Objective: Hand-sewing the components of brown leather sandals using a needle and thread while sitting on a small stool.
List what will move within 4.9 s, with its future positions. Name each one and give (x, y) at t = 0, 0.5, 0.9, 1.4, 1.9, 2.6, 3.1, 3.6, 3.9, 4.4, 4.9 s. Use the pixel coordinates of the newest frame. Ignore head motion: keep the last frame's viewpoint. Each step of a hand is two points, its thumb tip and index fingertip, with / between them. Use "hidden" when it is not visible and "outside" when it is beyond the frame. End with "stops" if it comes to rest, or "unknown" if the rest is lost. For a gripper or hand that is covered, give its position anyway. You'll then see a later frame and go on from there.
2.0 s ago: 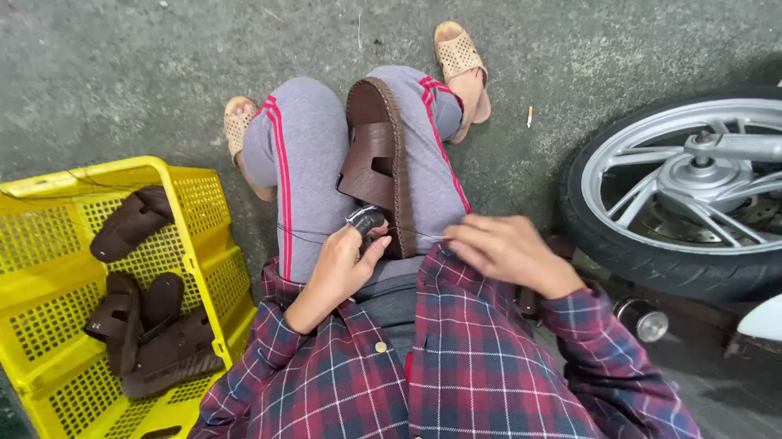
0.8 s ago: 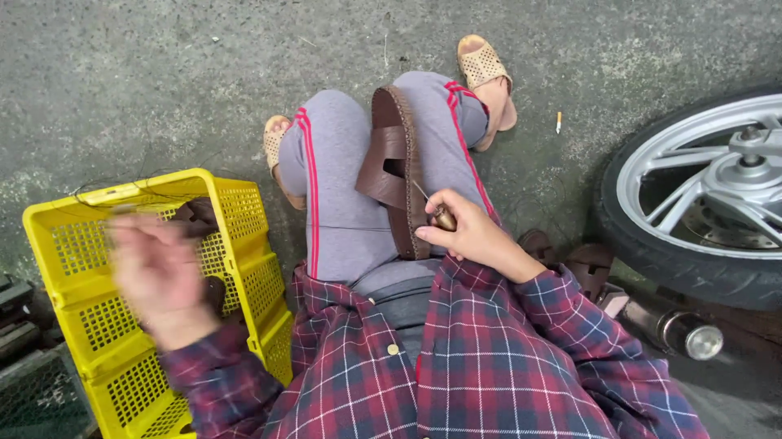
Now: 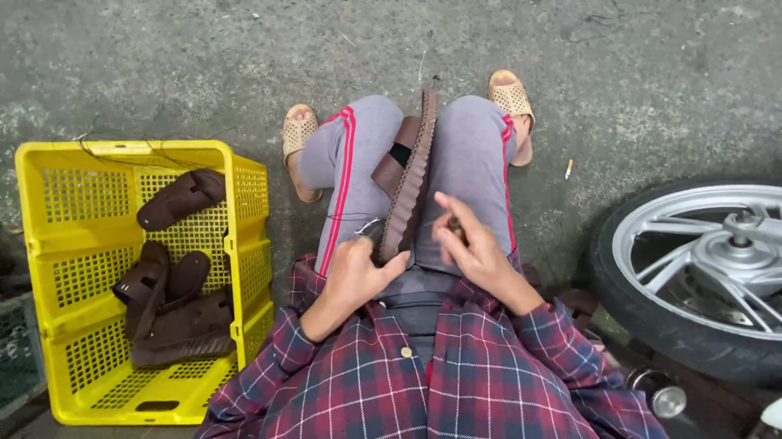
brown leather sandal: (409, 177) (403, 178) (404, 177) (407, 178) (412, 179) (410, 174) (412, 175) (421, 182) (427, 194) (412, 197) (412, 197)
wooden-handled sewing awl: (453, 227) (425, 234) (419, 233) (424, 231) (422, 227) (420, 225) (422, 226) (440, 239) (444, 253) (432, 257) (434, 257)
dark sewing thread: (346, 218) (348, 218) (348, 217) (347, 221) (349, 227) (347, 223) (348, 225) (336, 233) (329, 239) (378, 240) (379, 248)
left hand: (406, 260)/(369, 262) (377, 257)/(368, 252) (381, 258)/(371, 255) (398, 266)/(362, 273) (401, 269)/(363, 275) (397, 265)/(363, 272) (402, 267)/(371, 274) (377, 235)/(375, 220) (364, 273)/(359, 274) (373, 252)/(377, 249) (377, 259)/(377, 239)
right hand: (443, 233)/(439, 196) (423, 244)/(404, 216) (418, 243)/(395, 217) (428, 243)/(403, 227) (415, 241)/(396, 224) (406, 238)/(398, 223) (402, 234)/(398, 223) (425, 247)/(424, 234) (429, 262)/(428, 248) (419, 260)/(416, 250) (424, 266)/(426, 245)

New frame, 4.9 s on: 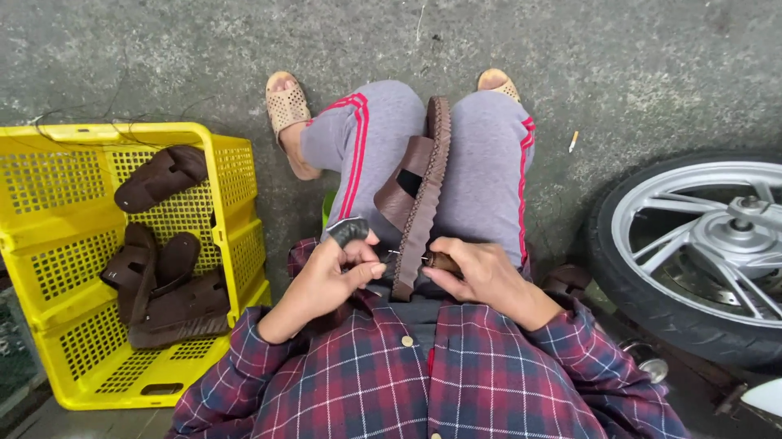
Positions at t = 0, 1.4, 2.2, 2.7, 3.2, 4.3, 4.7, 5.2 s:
brown leather sandal: (418, 195) (425, 195) (444, 190) (422, 184) (423, 184) (423, 193) (414, 185) (415, 196)
wooden-handled sewing awl: (441, 261) (450, 273) (507, 296) (512, 284) (501, 276) (474, 274) (443, 256) (452, 267)
dark sewing thread: (384, 254) (354, 249) (473, 278) (461, 267) (456, 261) (351, 240) (423, 260) (419, 255)
left hand: (382, 266)/(381, 243) (398, 304)/(417, 292) (443, 310)/(440, 282) (438, 274)/(429, 266) (443, 265)/(442, 260) (435, 272)/(441, 259) (414, 257)/(423, 231) (408, 251)/(427, 231)
right hand: (431, 269)/(433, 248) (453, 281)/(435, 249) (524, 320)/(489, 286) (493, 292)/(488, 270) (468, 277)/(474, 253) (449, 280)/(452, 254) (430, 266)/(419, 256) (433, 273)/(428, 268)

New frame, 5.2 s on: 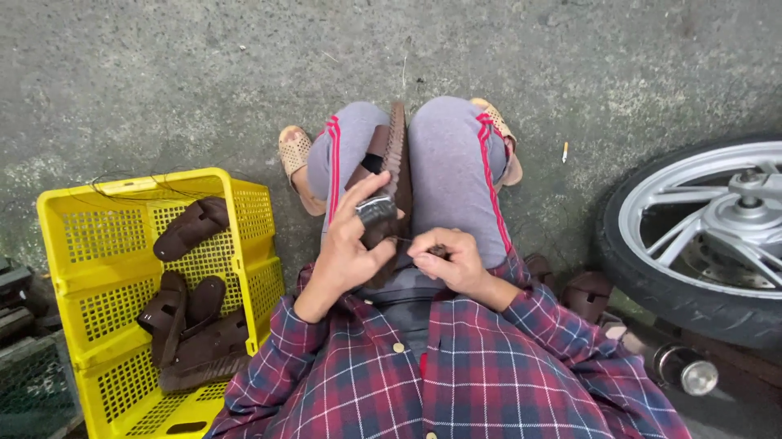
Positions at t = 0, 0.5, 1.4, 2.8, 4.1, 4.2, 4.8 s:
brown leather sandal: (389, 185) (361, 194) (387, 187) (421, 182) (599, 255) (579, 268) (534, 304)
wooden-handled sewing awl: (434, 250) (437, 253) (444, 257) (500, 214) (688, 295) (642, 301) (563, 344)
dark sewing thread: (401, 240) (548, 285) (404, 252) hidden (489, 152) (481, 149) hidden
left hand: (390, 238)/(401, 213) (352, 231)/(348, 201) (402, 254)/(363, 193) (346, 153)/(349, 134) (534, 209)/(543, 178) (515, 204)/(531, 175) (434, 193)/(447, 171)
right hand: (417, 257)/(412, 255) (729, 323)/(747, 348) (420, 260)/(411, 255) (473, 237)/(464, 186) (648, 303)/(644, 271) (613, 304)/(611, 286) (556, 350)/(559, 351)

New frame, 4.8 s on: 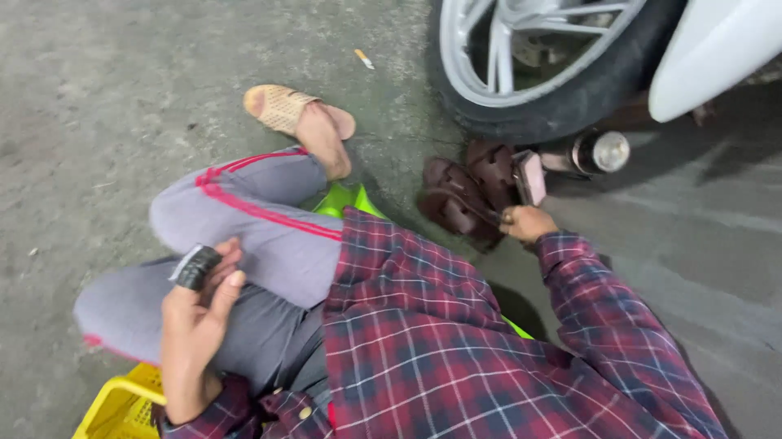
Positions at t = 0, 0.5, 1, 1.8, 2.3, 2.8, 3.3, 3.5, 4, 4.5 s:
brown leather sandal: (462, 205) hidden hidden hidden hidden (259, 335) hidden hidden hidden hidden
brown leather sandal: outside outside outside outside outside outside outside (9, 155) (188, 343) (239, 303)
wooden-handled sewing awl: (505, 219) (338, 193) (134, 197) (166, 236) (127, 310) (185, 309) (218, 199) (259, 122) (225, 222) (218, 234)
dark sewing thread: hidden hidden hidden hidden hidden hidden (175, 335) (208, 339) hidden hidden
left hand: (241, 279)/(232, 249) (129, 362)/(121, 355) (175, 395)/(182, 393) (179, 423)/(187, 423) outside outside (185, 368)/(201, 378) (192, 419)/(203, 422) outside (318, 298)/(257, 267)
right hand: (503, 229)/(507, 226) (281, 188)/(306, 205) (74, 180)/(84, 175) (166, 253)/(157, 249) (126, 329)/(117, 327) (173, 356)/(129, 303) (175, 229)/(134, 148) (207, 150)/(164, 48) (242, 258)/(206, 244) (236, 267)/(241, 260)

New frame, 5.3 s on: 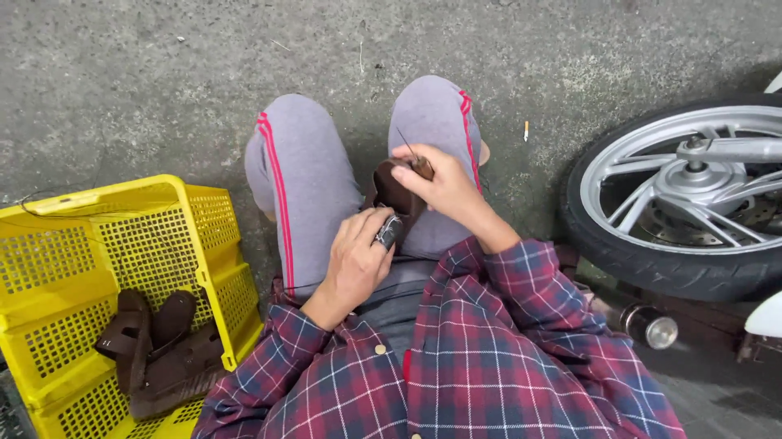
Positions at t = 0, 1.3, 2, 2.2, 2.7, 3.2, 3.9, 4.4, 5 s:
brown leather sandal: (396, 201) (380, 197) (380, 201) (378, 195) (379, 195) (381, 196) (379, 197) (382, 180) (379, 170)
wooden-handled sewing awl: (419, 163) (433, 152) (427, 192) (424, 189) (435, 185) (441, 186) (430, 188) stops
dark sewing thread: (299, 287) hidden hidden hidden hidden hidden hidden (307, 217) (295, 212)
left hand: (393, 239)/(387, 239) (354, 239)/(346, 276) (404, 171)/(404, 150) (405, 161)/(403, 144) (407, 159)/(405, 143) (410, 158)/(406, 138) (412, 163)/(404, 146) (393, 214)/(376, 222) (385, 211)/(389, 206)
right hand: (397, 173)/(395, 155) (421, 154)/(407, 141) (433, 209)/(415, 185) (431, 203)/(410, 182) (435, 195)/(407, 174) (439, 196)/(410, 172) (429, 196)/(404, 181) (420, 191)/(405, 183) (425, 190)/(404, 182)

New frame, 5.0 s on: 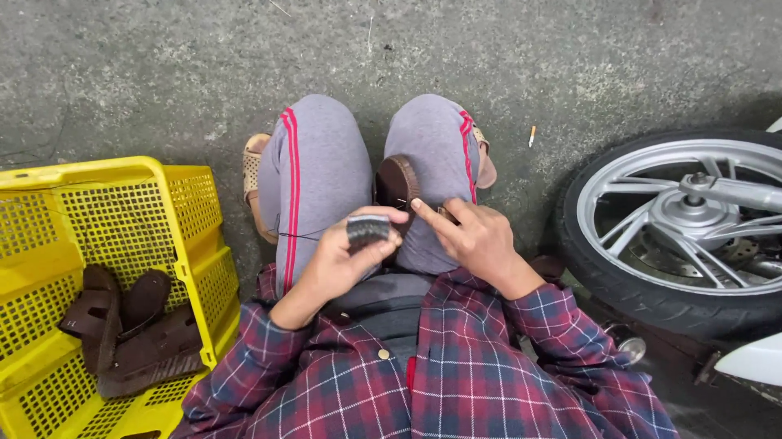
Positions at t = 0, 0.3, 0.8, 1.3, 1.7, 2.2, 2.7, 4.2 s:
brown leather sandal: (396, 195) (396, 195) (396, 195) (401, 210) (394, 211) stops
wooden-handled sewing awl: (441, 213) (440, 213) (442, 215) (489, 235) (455, 227) (430, 255) (432, 266) hidden
dark sewing thread: (299, 235) (301, 234) (301, 234) (435, 217) (302, 229) (304, 239) (303, 240) (335, 208)
left hand: (398, 242)/(402, 237) (394, 207)/(391, 200) (393, 218)/(390, 192) (399, 190)/(390, 184) (391, 213)/(375, 229) (396, 237)/(388, 245) (401, 238)/(399, 246) (180, 230)/(146, 227)
right hand: (439, 217)/(417, 206) (437, 218)/(414, 205) (438, 220)/(413, 206) (488, 251)/(463, 227) (430, 231)/(431, 222) (406, 260)/(409, 250) (416, 270)/(401, 251) unknown

